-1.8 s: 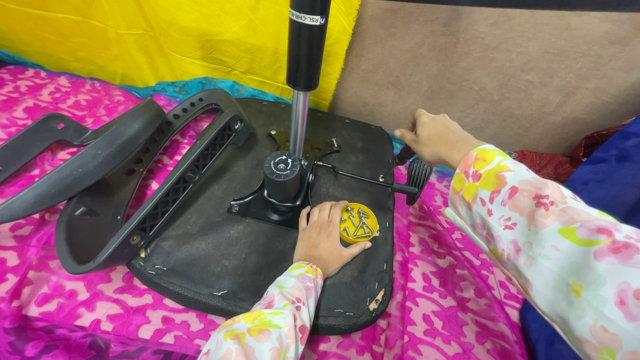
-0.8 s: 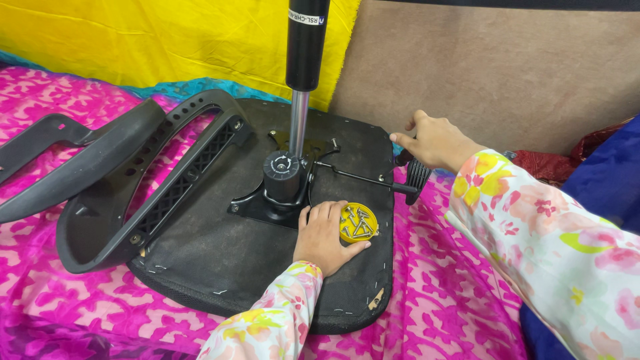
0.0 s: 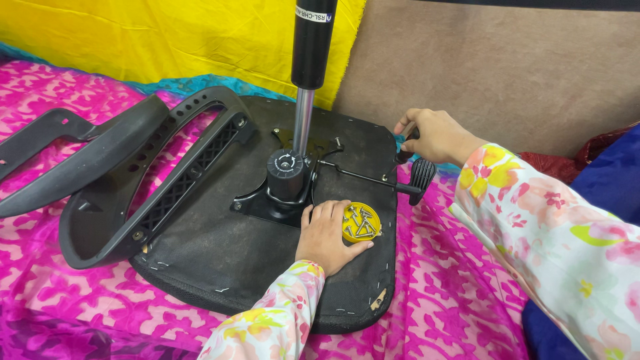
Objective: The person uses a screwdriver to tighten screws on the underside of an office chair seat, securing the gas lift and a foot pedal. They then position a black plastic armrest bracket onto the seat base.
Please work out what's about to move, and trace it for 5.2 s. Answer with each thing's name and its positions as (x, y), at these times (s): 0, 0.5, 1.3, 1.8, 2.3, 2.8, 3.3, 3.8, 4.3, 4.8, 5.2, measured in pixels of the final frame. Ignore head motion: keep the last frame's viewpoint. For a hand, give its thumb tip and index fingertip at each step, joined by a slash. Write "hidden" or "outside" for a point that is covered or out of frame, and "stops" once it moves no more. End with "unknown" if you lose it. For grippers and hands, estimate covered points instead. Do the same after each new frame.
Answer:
right hand: (406, 147)/(403, 132) (405, 148)/(403, 133) (411, 144)/(421, 138) (410, 148)/(417, 135) (404, 150)/(405, 133) (411, 153)/(404, 136) (404, 150)/(401, 135) (410, 148)/(405, 135) (408, 148)/(408, 134) (408, 156)/(406, 136) (409, 143)/(417, 131)

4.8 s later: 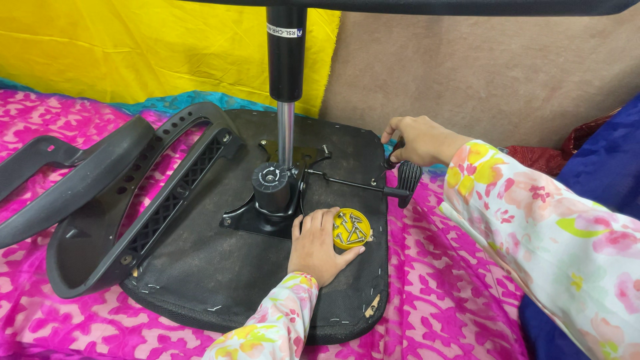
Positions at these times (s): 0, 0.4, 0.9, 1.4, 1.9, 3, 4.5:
right hand: (394, 159)/(391, 139) (394, 146)/(401, 134) (386, 142)/(397, 132) stops

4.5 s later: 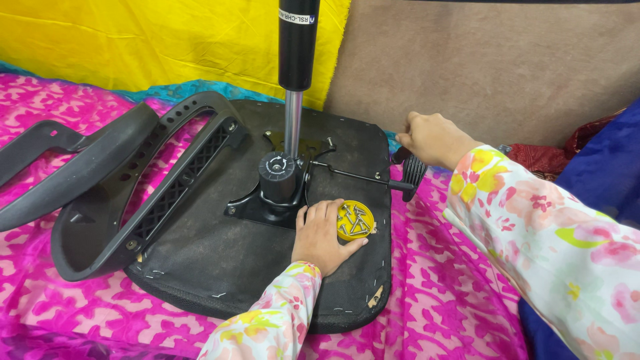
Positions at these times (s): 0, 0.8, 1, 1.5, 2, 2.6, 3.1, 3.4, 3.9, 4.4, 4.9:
right hand: (396, 137)/(407, 133) (402, 151)/(400, 132) (397, 145)/(407, 129) (399, 152)/(402, 133) (403, 151)/(401, 134) (404, 149)/(397, 136) (398, 147)/(396, 133) (392, 140)/(406, 122) (393, 143)/(405, 125) (398, 146)/(404, 133) (400, 149)/(402, 132)

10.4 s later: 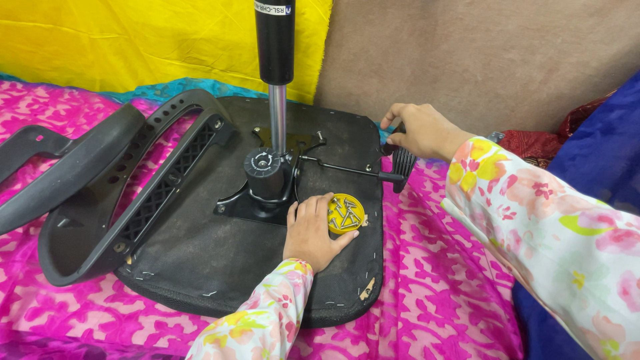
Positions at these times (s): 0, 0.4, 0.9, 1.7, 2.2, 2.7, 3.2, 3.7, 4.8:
screwdriver with black and red handle: (392, 141) (390, 148) (390, 139) (388, 149) (395, 175) (395, 208) (386, 212) (381, 202) (384, 200)
left hand: (356, 233)/(328, 193) (355, 233)/(328, 193) (355, 233)/(328, 193) (354, 233)/(327, 192) (352, 233)/(326, 190) (358, 227)/(343, 194) (362, 165)/(362, 159) (367, 170)/(369, 167) (372, 173)/(362, 164)
right hand: (389, 140)/(389, 126) (386, 131)/(400, 124) (387, 142)/(390, 120) (384, 137)/(399, 131) (404, 181)/(400, 158) (386, 205)/(387, 206) (377, 202)/(375, 213) (370, 204)/(374, 212) (375, 202)/(374, 209)

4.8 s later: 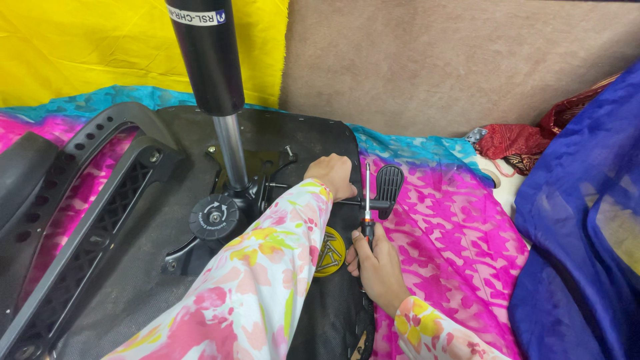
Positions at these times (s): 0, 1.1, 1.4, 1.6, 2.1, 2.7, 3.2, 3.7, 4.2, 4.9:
screwdriver with black and red handle: (367, 229) (370, 227) (370, 228) (369, 225) (369, 222) (370, 222) (360, 214) (350, 162) (340, 151) (315, 127)
long silver screw: hidden (336, 156) (330, 152) (329, 166) (308, 245) hidden hidden hidden hidden hidden
left hand: (352, 192)/(340, 180) (328, 155)/(328, 156) (319, 151)/(323, 154) (319, 168)/(322, 171) (308, 250)/(301, 244) (312, 271)/(291, 247) (323, 276)/(284, 236) (327, 274)/(281, 230) (331, 278)/(286, 231) (331, 280)/(287, 231)
right hand: (357, 232)/(356, 239) (358, 231)/(357, 236) (358, 231)/(357, 236) (357, 230)/(357, 235) (356, 227)/(358, 236) (356, 230)/(359, 233) (348, 224)/(353, 228) (338, 166)/(342, 176) (322, 161)/(333, 169) (298, 151)/(316, 145)

